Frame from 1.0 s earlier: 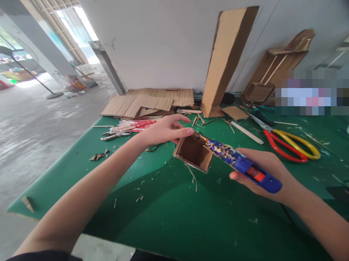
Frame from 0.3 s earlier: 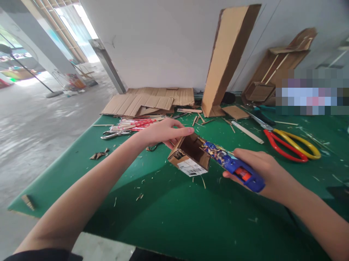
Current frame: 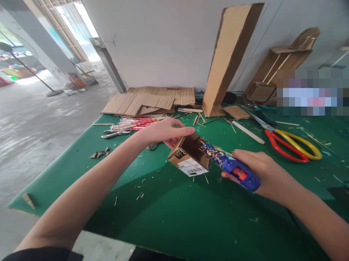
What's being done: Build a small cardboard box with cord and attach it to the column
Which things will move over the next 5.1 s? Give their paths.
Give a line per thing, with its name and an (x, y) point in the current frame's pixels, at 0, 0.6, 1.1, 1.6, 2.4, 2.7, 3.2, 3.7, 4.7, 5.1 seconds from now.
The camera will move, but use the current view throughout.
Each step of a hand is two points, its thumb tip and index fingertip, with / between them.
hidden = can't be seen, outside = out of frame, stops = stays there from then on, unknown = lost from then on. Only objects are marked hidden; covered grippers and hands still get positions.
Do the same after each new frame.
blue patterned hot glue gun: (231, 166) (230, 165) (230, 166) (230, 165) (229, 162) (229, 163) (232, 161) (227, 161) (225, 168) (224, 169)
right hand: (223, 174)/(236, 171) (225, 172)/(235, 169) (224, 174)/(234, 171) (223, 173)/(237, 171) (224, 174)/(234, 172) (223, 174)/(232, 170) (226, 169)/(235, 166) (221, 173)/(231, 170) (223, 175)/(228, 172) (227, 174)/(230, 174)

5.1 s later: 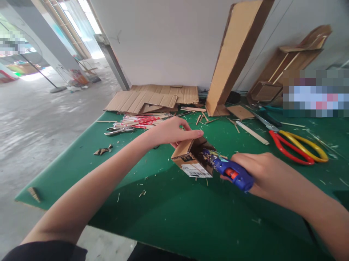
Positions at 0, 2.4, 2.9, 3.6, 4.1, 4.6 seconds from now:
blue patterned hot glue gun: (227, 169) hidden (247, 170) (232, 167) (236, 168) (240, 170)

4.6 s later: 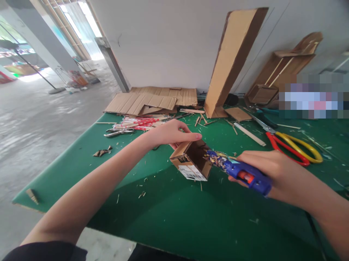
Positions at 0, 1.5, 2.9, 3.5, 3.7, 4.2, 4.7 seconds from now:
blue patterned hot glue gun: (238, 170) hidden (233, 169) (241, 163) (245, 164) (236, 166) (237, 165)

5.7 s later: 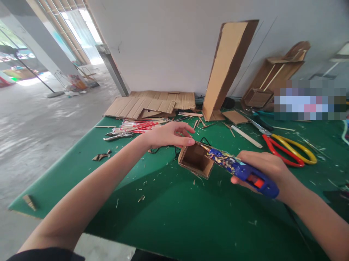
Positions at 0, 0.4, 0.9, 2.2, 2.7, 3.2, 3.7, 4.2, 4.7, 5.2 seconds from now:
small cardboard box with black cord: (196, 158) (197, 152) (200, 141) (200, 143) (201, 146) (200, 153) (199, 154) (198, 155) (197, 155) (196, 157)
blue patterned hot glue gun: (241, 170) (246, 170) (231, 167) (233, 164) (236, 165) (236, 166) (235, 167) (238, 166) (238, 166) (232, 165)
left hand: (195, 143)/(195, 135) (192, 143)/(195, 129) (193, 144)/(194, 125) (195, 141)/(194, 126) (197, 133)/(193, 127) (198, 136)/(197, 137) (199, 135)/(197, 139) (197, 135)/(196, 139) (197, 135)/(195, 139) (195, 141)/(194, 138)
right hand: (230, 176)/(235, 171) (232, 174)/(238, 169) (228, 173)/(233, 168) (231, 168)/(237, 168) (232, 167)/(240, 168) (231, 169)/(240, 169) (229, 172)/(240, 170) (234, 169)/(242, 169) (232, 169)/(241, 170) (225, 174)/(239, 172)

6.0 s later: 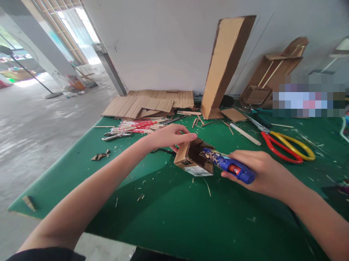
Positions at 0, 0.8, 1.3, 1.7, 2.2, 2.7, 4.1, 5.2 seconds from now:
small cardboard box with black cord: (194, 157) (194, 156) (194, 157) (196, 156) (201, 137) (201, 134) (202, 134) (200, 137)
blue patterned hot glue gun: (227, 165) (235, 160) (240, 162) (242, 160) (246, 161) (235, 160) (243, 154) (241, 148)
left hand: (194, 141)/(193, 140) (193, 139)/(192, 139) (194, 139)/(193, 137) (194, 140)/(194, 135) (194, 145)/(197, 119) (195, 145)/(201, 121) (192, 146)/(211, 131) (194, 148)/(206, 122)
right hand: (223, 173)/(229, 167) (227, 168)/(234, 164) (230, 171)/(240, 168) (232, 168)/(241, 167) (232, 165)/(239, 161) (228, 166)/(235, 161) (229, 161)/(241, 166) (230, 158)/(234, 162)

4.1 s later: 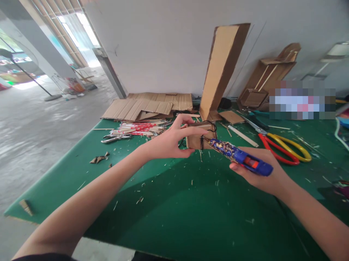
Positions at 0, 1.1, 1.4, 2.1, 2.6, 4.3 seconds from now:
small cardboard box with black cord: (201, 136) (199, 139) (196, 141) (195, 147) (193, 148) (187, 154)
blue patterned hot glue gun: (240, 156) (239, 150) (239, 149) (248, 130) (248, 127) (264, 121)
left hand: (190, 148)/(209, 134) (192, 151)/(204, 125) (191, 147)/(195, 127) (190, 133)/(191, 127) (188, 133)/(183, 137) (205, 100)/(203, 96)
right hand: (227, 163)/(239, 167) (228, 160)/(232, 164) (229, 158)/(234, 162) (244, 139)/(243, 131) (254, 138)/(258, 124) (266, 128)/(277, 117)

